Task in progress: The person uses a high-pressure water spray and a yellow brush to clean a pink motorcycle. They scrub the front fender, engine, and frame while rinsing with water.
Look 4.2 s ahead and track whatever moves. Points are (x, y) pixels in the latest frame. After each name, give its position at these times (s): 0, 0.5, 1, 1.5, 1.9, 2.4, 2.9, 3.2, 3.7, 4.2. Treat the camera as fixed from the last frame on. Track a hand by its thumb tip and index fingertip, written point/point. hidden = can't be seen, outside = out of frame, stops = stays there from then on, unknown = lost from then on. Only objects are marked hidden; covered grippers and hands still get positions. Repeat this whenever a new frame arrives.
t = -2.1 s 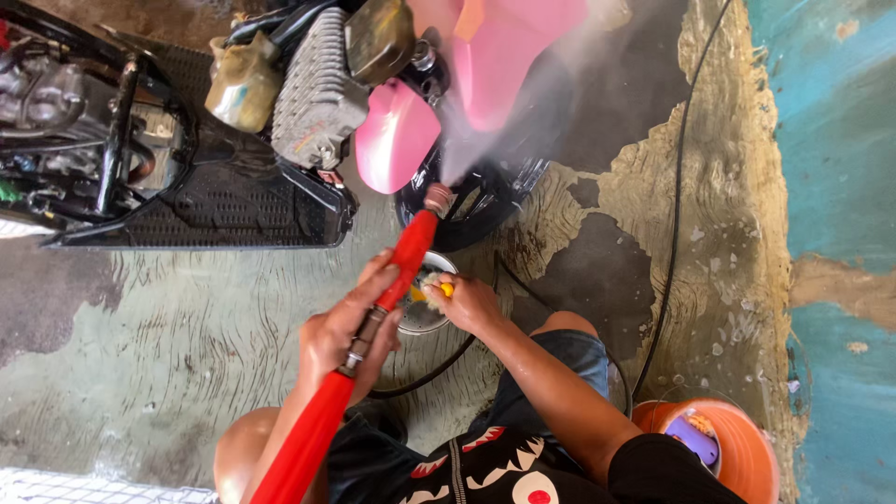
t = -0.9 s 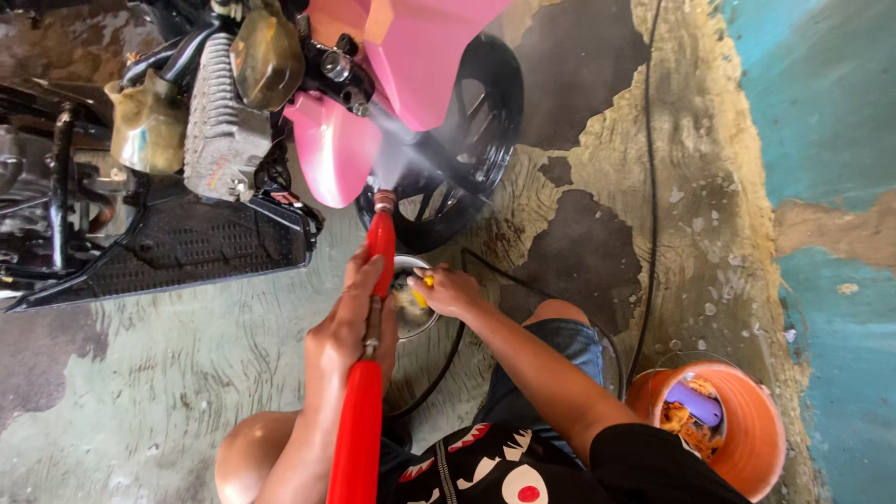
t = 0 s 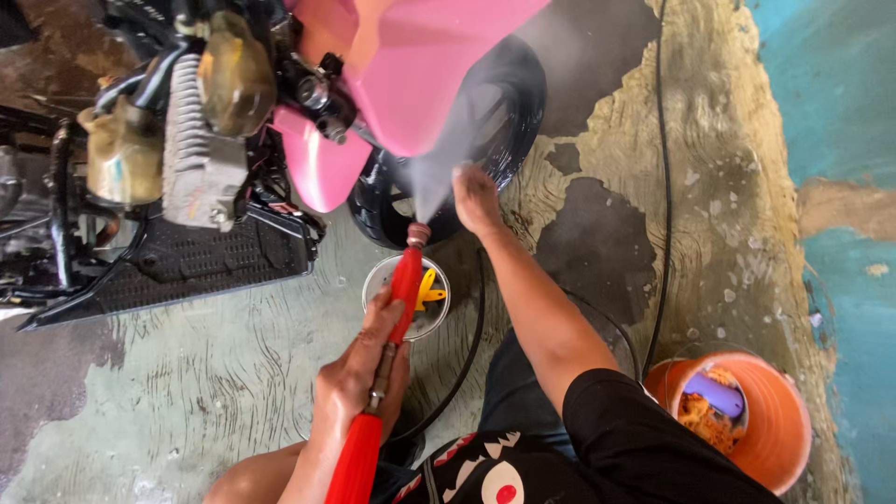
red pressure spray gun: (384, 371) (416, 385) (361, 403) (364, 404) (331, 371) (337, 386) (374, 389) (362, 395) (363, 392) (395, 338)
yellow-handled brush: (424, 290) (424, 290) (424, 290) (424, 290) (424, 290) (424, 290) (424, 290) (424, 290) (493, 302) (565, 315)
motorcycle front wheel with pink fender: (431, 105) (465, 128) (448, 119) (438, 123) (429, 122) (460, 105) (438, 173) (441, 191) (501, 184) (501, 184)
left hand: (398, 344)/(390, 300) (426, 360)/(428, 315) (373, 369)/(344, 326) (383, 365)/(365, 315) (359, 339)/(347, 288) (364, 361)/(357, 310) (395, 366)/(409, 324) (388, 368)/(403, 332) (386, 370)/(398, 342) (424, 326)/(431, 280)
right hand: (456, 171)/(456, 166) (428, 216)/(433, 205) (416, 218)/(436, 195) (418, 215)/(442, 193) (468, 179)/(499, 159) (532, 121)/(519, 115) (506, 200)/(500, 192) (494, 214)/(492, 209) (429, 266)/(427, 262) (554, 313)/(579, 289)

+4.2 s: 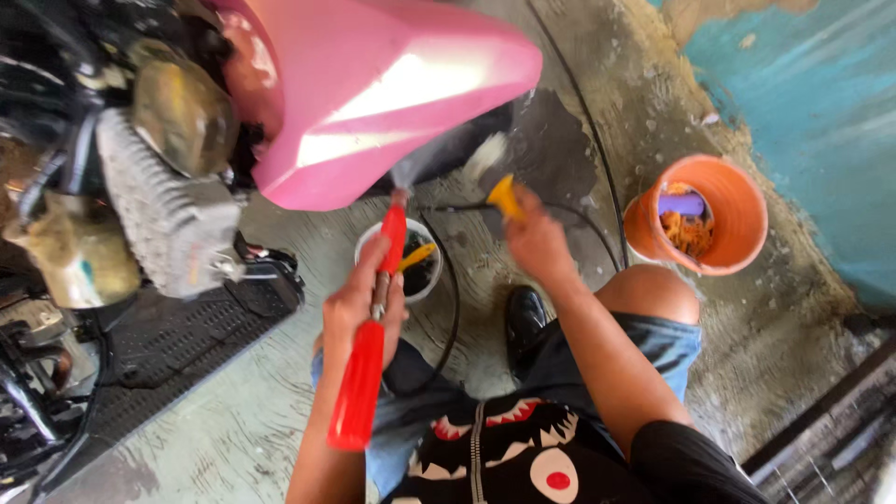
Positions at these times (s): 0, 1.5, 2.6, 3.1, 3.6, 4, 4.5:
red pressure spray gun: (378, 301) (361, 255) (384, 265) (405, 254) (404, 259) (405, 258) (408, 269)
yellow-handled brush: (504, 193) (472, 122) (571, 138) (549, 59) (557, 70) (549, 66) (537, 84)
left hand: (397, 277)/(381, 233) (381, 235)/(361, 184) (399, 229)/(387, 188) (424, 234)/(416, 185) (423, 241)/(414, 190) (424, 239)/(416, 190) (427, 246)/(423, 197)
right hand: (510, 218)/(520, 187) (471, 166)/(479, 121) (546, 168)/(554, 144) (522, 110)/(526, 78) (524, 110)/(527, 80) (517, 116)/(518, 90) (512, 115)/(516, 86)

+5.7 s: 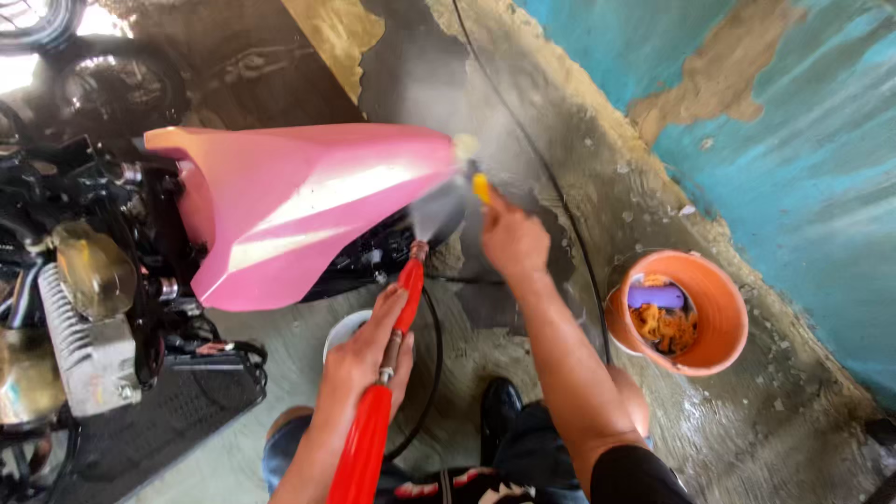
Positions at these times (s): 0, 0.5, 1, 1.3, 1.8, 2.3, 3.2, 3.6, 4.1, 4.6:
red pressure spray gun: (391, 357) (412, 309) (349, 376) (307, 393) (384, 363) (367, 372) (357, 369) (355, 370) stops
yellow-handled brush: (480, 185) (544, 189) (469, 171) (424, 168) (401, 175) (384, 184) (427, 185) (413, 200) (389, 213) (411, 232)
left hand: (406, 334)/(397, 291) (417, 288)/(409, 239) (363, 349)/(343, 307) (322, 357)/(287, 317) (389, 350)/(376, 310) (377, 358)/(358, 320) (370, 350)/(349, 313) (366, 353)/(346, 312) (359, 354)/(339, 315) (358, 356)/(339, 315)
right hand: (489, 221)/(489, 202) (550, 205)/(563, 191) (487, 196)/(488, 173) (451, 194)/(448, 174) (391, 167)/(396, 155) (360, 186)/(361, 171) (384, 201)/(382, 191) (375, 196)/(377, 181) (363, 210)/(365, 196) (390, 233)/(391, 218)

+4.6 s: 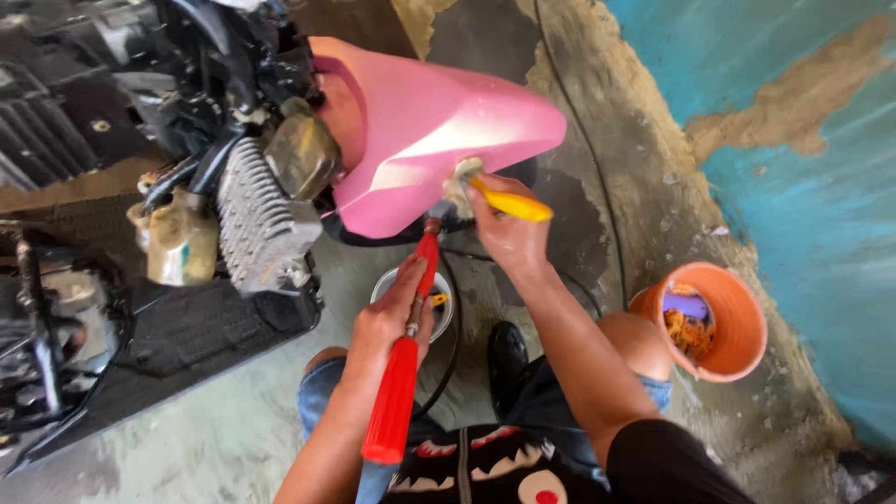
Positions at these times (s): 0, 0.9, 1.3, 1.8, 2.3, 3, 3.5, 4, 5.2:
red pressure spray gun: (414, 319) (412, 326) (417, 328) (415, 332) (415, 330) (417, 333) (414, 334) (406, 336) (378, 344)
yellow-handled brush: (498, 199) (481, 189) (500, 168) (469, 198) (482, 180) (485, 171) (481, 176) (452, 194) (430, 208)
left hand: (424, 304)/(418, 260) (424, 310)/(416, 267) (430, 311)/(421, 269) (428, 314)/(422, 270) (427, 312)/(420, 270) (427, 315)/(420, 273) (426, 317)/(418, 275) (417, 316)/(411, 274) (392, 322)/(380, 279)
right hand: (477, 194)/(483, 179) (484, 174)/(482, 150) (476, 176)/(474, 152) (470, 174)/(468, 149) (472, 170)/(468, 146) (469, 177)/(466, 149) (465, 170)/(466, 145) (458, 177)/(453, 151) (411, 208)/(407, 184)

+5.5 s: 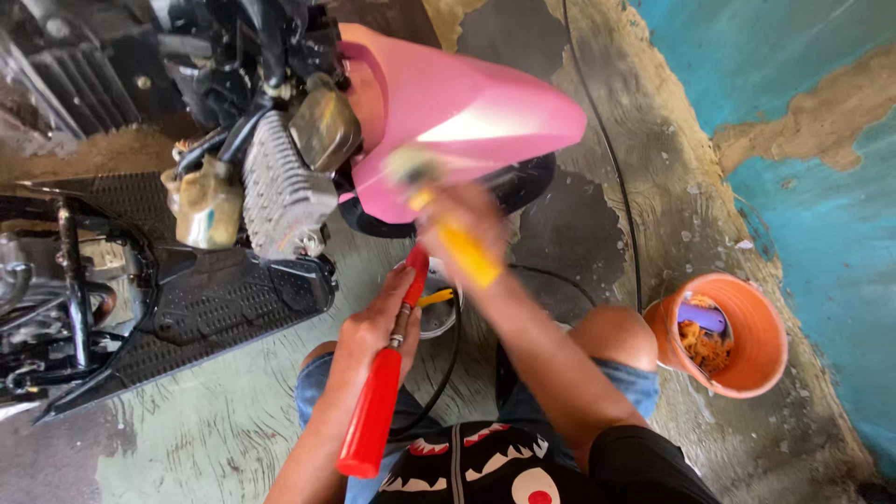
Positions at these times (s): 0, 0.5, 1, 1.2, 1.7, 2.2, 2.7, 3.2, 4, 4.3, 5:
red pressure spray gun: (400, 328) (389, 323) (385, 329) (387, 332) (307, 401) (381, 324) (383, 316) (292, 392) (288, 383) (287, 397) (289, 377)
yellow-handled brush: (444, 224) (429, 247) (442, 235) (449, 237) (525, 233) (541, 262) (529, 250) (429, 263) (386, 202) (421, 228) (372, 264)
left hand: (414, 311)/(407, 269) (404, 310)/(394, 268) (398, 310)/(387, 268) (399, 313)/(388, 268) (334, 376)/(325, 313) (401, 293)/(398, 240) (411, 301)/(408, 248) (317, 355)/(291, 305) (307, 343)/(282, 298) (311, 355)/(287, 310) (307, 341)/(283, 302)
right hand: (433, 216)/(431, 195) (421, 234)/(413, 213) (423, 242)/(419, 225) (423, 223)/(420, 203) (517, 225)/(521, 207) (535, 249)/(535, 233) (537, 243)/(527, 226) (428, 260)/(426, 258) (374, 190)/(366, 193) (426, 217)/(419, 221) (364, 260)/(360, 259)

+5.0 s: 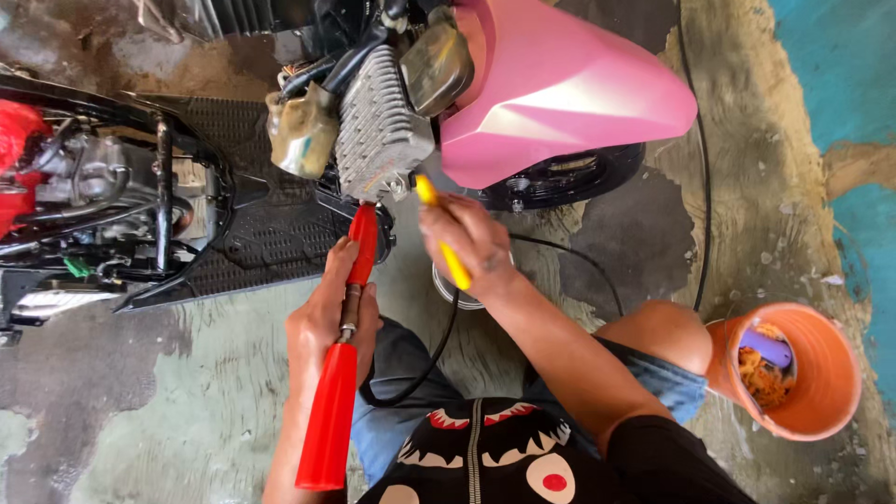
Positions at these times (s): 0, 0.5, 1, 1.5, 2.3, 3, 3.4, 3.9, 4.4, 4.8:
red pressure spray gun: (349, 316) (354, 318) (363, 321) (368, 327) (450, 344) (462, 399) (469, 360) (470, 311) (443, 310) (409, 334)
yellow-handled brush: (437, 224) (496, 222) (541, 167) (543, 104) (563, 240) (562, 237) (569, 245) (537, 235) (494, 223) (474, 230)
motorcycle front wheel with pink fender: (557, 109) (557, 109) (560, 93) (533, 58) (554, 138) stops
black hose: (454, 311) (454, 311) (454, 311) (454, 311) (501, 310) (483, 287) (492, 265) (512, 317) (522, 329) (522, 329)
left hand: (368, 286)/(352, 245) (373, 288)/(355, 243) (384, 291)/(370, 247) (389, 295)/(377, 247) (476, 330)/(483, 281) (482, 384)/(503, 342) (491, 348)/(503, 308) (485, 287)/(482, 243) (469, 293)/(457, 249) (435, 316)/(419, 283)
right hand: (429, 219)/(428, 216) (493, 223)/(506, 209) (543, 133)/(595, 108) (540, 66)/(575, 25) (533, 229)/(542, 217) (530, 227)/(538, 222) (530, 228)/(545, 226) (522, 227)/(534, 231) (489, 227)/(495, 217) (465, 236)/(469, 227)

